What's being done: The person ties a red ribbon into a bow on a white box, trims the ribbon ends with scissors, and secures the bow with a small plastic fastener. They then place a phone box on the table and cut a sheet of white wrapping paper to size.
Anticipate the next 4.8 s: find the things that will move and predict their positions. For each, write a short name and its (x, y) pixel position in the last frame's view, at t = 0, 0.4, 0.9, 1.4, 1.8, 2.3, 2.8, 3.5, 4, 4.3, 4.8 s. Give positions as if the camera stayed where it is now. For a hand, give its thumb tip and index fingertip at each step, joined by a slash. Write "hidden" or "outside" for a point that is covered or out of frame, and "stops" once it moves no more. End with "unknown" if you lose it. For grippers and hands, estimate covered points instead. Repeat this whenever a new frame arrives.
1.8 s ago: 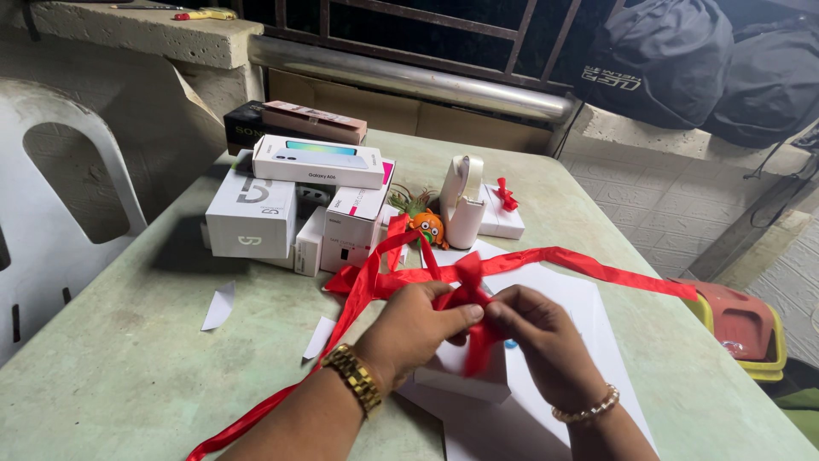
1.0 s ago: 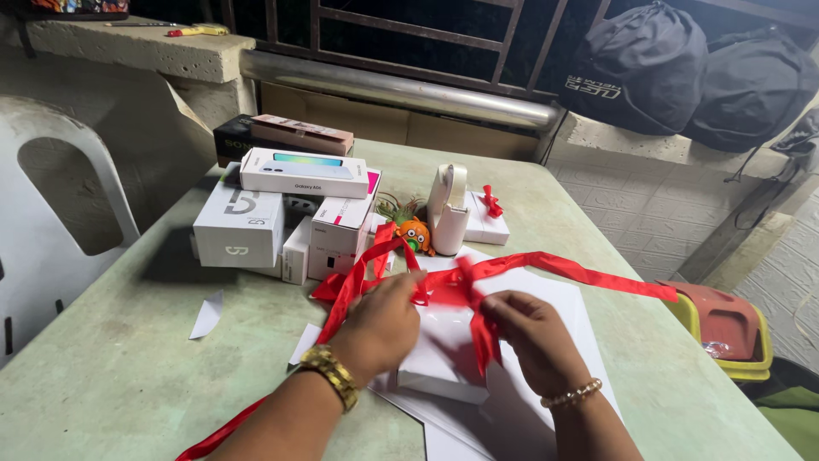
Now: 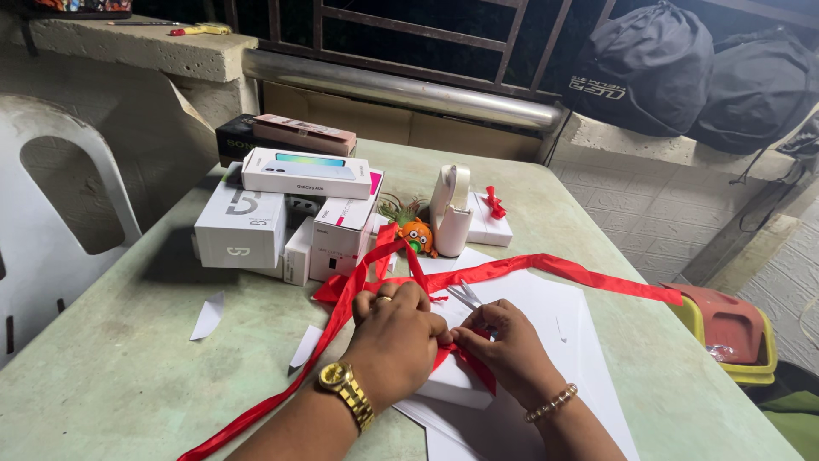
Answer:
red ribbon bow: (456, 348) (446, 337) (451, 334) (452, 332) (444, 338) (449, 331) (449, 331) (449, 331) hidden hidden hidden
piece of clear tape: hidden hidden hidden (454, 202) (444, 227) (466, 263) (446, 273) (459, 266) stops
left hand: (434, 339)/(444, 348) (442, 290)/(451, 284) (473, 195)/(457, 207) (468, 209)/(466, 218) (456, 237)/(437, 242) (471, 262)/(467, 269) (443, 275)/(431, 276) (378, 264)/(393, 260) (440, 266)/(453, 260) (447, 266)/(456, 265) (447, 266)/(454, 265)
right hand: (456, 334)/(465, 335) (456, 335)/(464, 333) (456, 339)/(462, 330) (452, 338)/(459, 327) (454, 339)/(461, 328) (516, 278)/(495, 284) (469, 264)/(453, 271) (471, 270)/(467, 273) (482, 261)/(472, 265) (477, 263)/(470, 266) (471, 269)/(465, 266)

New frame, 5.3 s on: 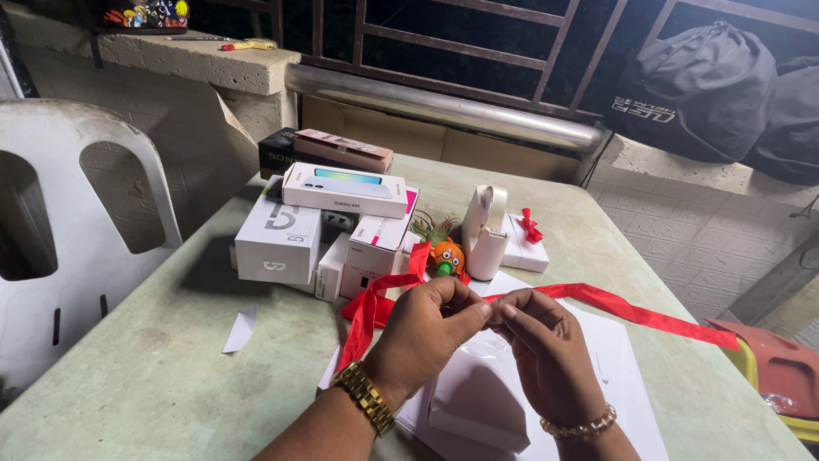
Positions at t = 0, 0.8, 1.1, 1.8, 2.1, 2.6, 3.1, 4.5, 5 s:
red ribbon bow: hidden (450, 320) (463, 316) (482, 297) (485, 297) (484, 292) (507, 299) (499, 304) (499, 304)
piece of clear tape: (493, 307) (454, 286) (455, 285) (477, 297) (483, 303) (482, 305) hidden hidden hidden
left hand: (487, 308)/(486, 313) (445, 283)/(447, 289) (451, 285)/(454, 289) (470, 295)/(472, 297) (479, 301)/(480, 305) (475, 307)/(466, 314) (455, 294)/(450, 262) (480, 305)/(489, 296) (477, 293)/(471, 279)
right hand: (511, 309)/(500, 308) (462, 339)/(455, 304) (478, 325)/(479, 316) (503, 302)/(499, 297) (504, 299)/(490, 292) (498, 304)/(487, 303) (525, 296)/(509, 301) (531, 304)/(516, 281) (532, 300)/(526, 291)

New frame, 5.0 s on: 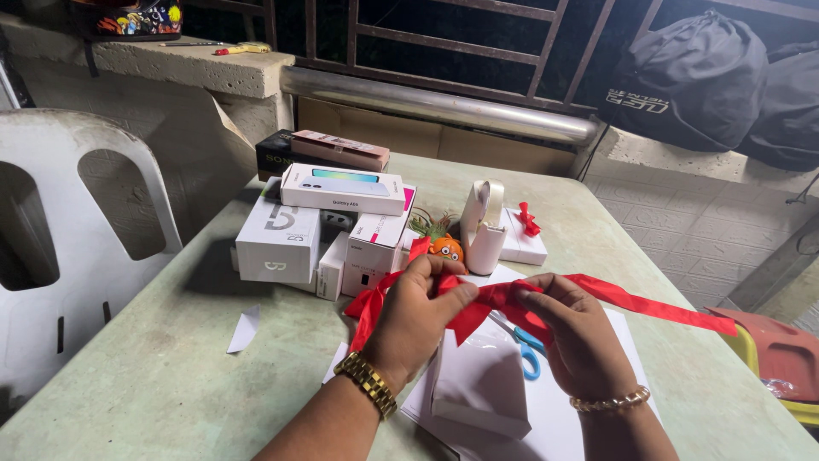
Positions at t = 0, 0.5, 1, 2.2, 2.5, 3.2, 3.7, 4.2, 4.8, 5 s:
red ribbon bow: (494, 297) (488, 359) (486, 366) (506, 374) (513, 381) (495, 364) (488, 364) (492, 372) (482, 362) (498, 331)
small white wrapped box: (480, 380) (480, 380) (480, 380) (480, 380) (480, 380) (502, 396) (480, 398) (480, 398) (478, 387) (498, 327)
left hand: (472, 286)/(466, 273) (482, 340)/(471, 330) (475, 353)/(463, 340) (497, 355)/(498, 353) (502, 385)/(494, 376) (493, 459)/(501, 455) (455, 338)/(471, 338) (473, 409)/(464, 372) (462, 329)/(430, 363) (471, 359)/(459, 322)
right hand: (527, 293)/(520, 284) (509, 353)/(512, 359) (500, 356)/(506, 361) (515, 366)/(524, 364) (510, 368)/(516, 361) (510, 359)/(524, 355) (509, 357)/(507, 351) (499, 378)/(493, 356) (534, 304)/(520, 350) (567, 284)/(539, 315)

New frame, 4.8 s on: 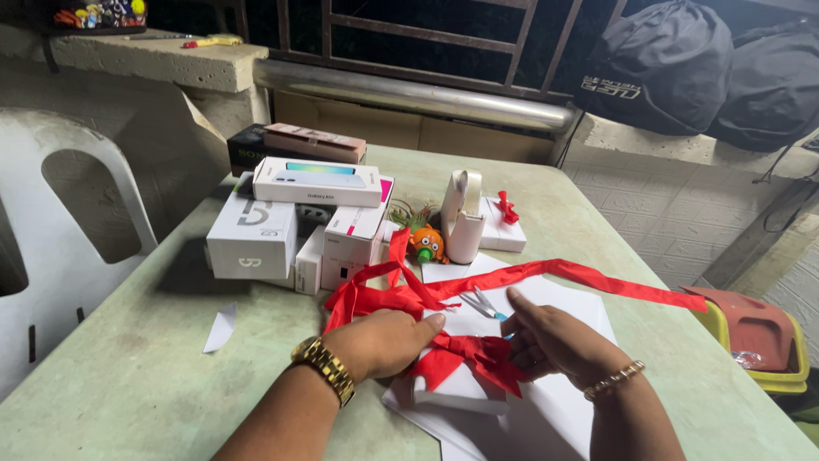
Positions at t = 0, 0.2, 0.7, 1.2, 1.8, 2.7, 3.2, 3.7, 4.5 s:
red ribbon bow: (463, 348) (477, 317) (486, 291) (490, 289) (515, 244) (502, 196) stops
small white wrapped box: (461, 374) (479, 313) (494, 282) (492, 282) (532, 246) (507, 208) stops
left hand: (444, 317)/(414, 352) (453, 346)/(442, 310) (456, 312)/(455, 265) (470, 313)/(457, 263) (444, 266)/(442, 250) (480, 324)/(471, 306) (481, 320)/(472, 303) (468, 300)/(462, 288) (429, 292)/(425, 290)
right hand: (516, 290)/(504, 336) (548, 269)/(522, 300) (514, 291)/(506, 266) (508, 285)/(499, 266) (551, 258)/(538, 242) (508, 210)/(529, 230) (530, 190)/(523, 193) (631, 240)/(614, 229) (492, 346)/(484, 315)

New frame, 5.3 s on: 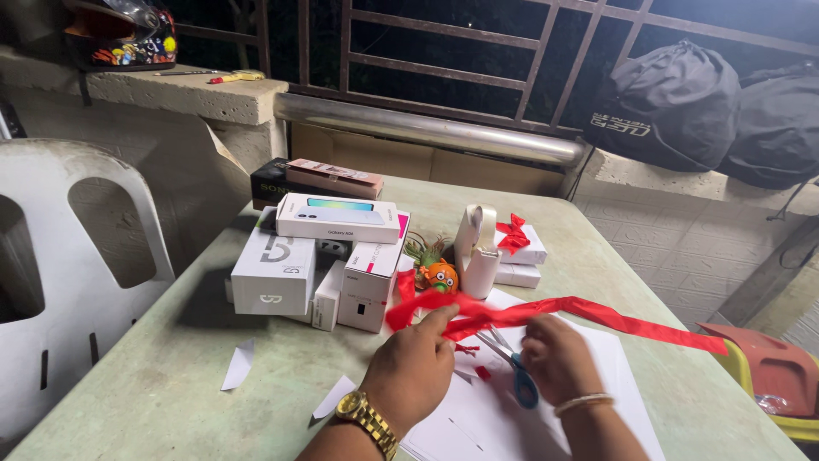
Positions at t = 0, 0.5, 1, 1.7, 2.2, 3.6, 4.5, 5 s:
long red ribbon: (505, 315) (574, 306) (512, 304) (609, 306) (616, 315) stops
blue-handled scissors: (514, 361) (514, 361) (514, 361) (514, 361) (525, 364) (558, 357) (590, 356) (590, 356)
short red ribbon strip: (406, 288) (406, 288) (406, 288) (406, 288) (404, 312) (413, 323) stops
left hand: (449, 343)/(452, 306) (448, 432)/(446, 419) (462, 354)/(455, 352) (481, 388)/(491, 382) (470, 372)/(454, 334) outside (432, 378)/(444, 374) (423, 364)/(425, 359)
right hand: (537, 313)/(531, 312) (652, 306)/(654, 302) (492, 377)/(472, 349) (576, 310)/(612, 306) (514, 389)/(522, 344) (551, 360)/(558, 351) (496, 370)/(486, 361) (475, 400)/(453, 381)

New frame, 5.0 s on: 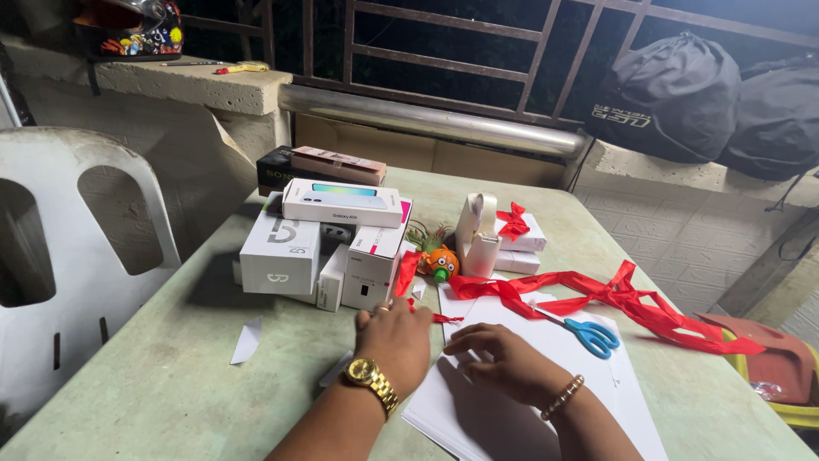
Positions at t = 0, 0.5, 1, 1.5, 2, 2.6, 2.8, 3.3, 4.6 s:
sheet of white wrapping paper: (537, 378) (547, 376) (548, 378) (551, 379) (554, 378) (547, 374) (550, 374) (588, 332) (492, 269)
left hand: (419, 340)/(421, 336) (434, 350)/(428, 349) (448, 380)/(462, 332) (454, 386)/(474, 322) (456, 381)/(472, 314) (456, 380)/(461, 315) (446, 378)/(451, 313) (456, 290)/(473, 295) (411, 265)/(415, 255)
right hand: (468, 375)/(448, 358) (462, 373)/(449, 348) (462, 386)/(472, 362) (469, 402)/(467, 354) (472, 399)/(475, 353) (474, 382)/(485, 375) (498, 351)/(483, 342) (689, 298)/(673, 288) (508, 329)/(514, 307)

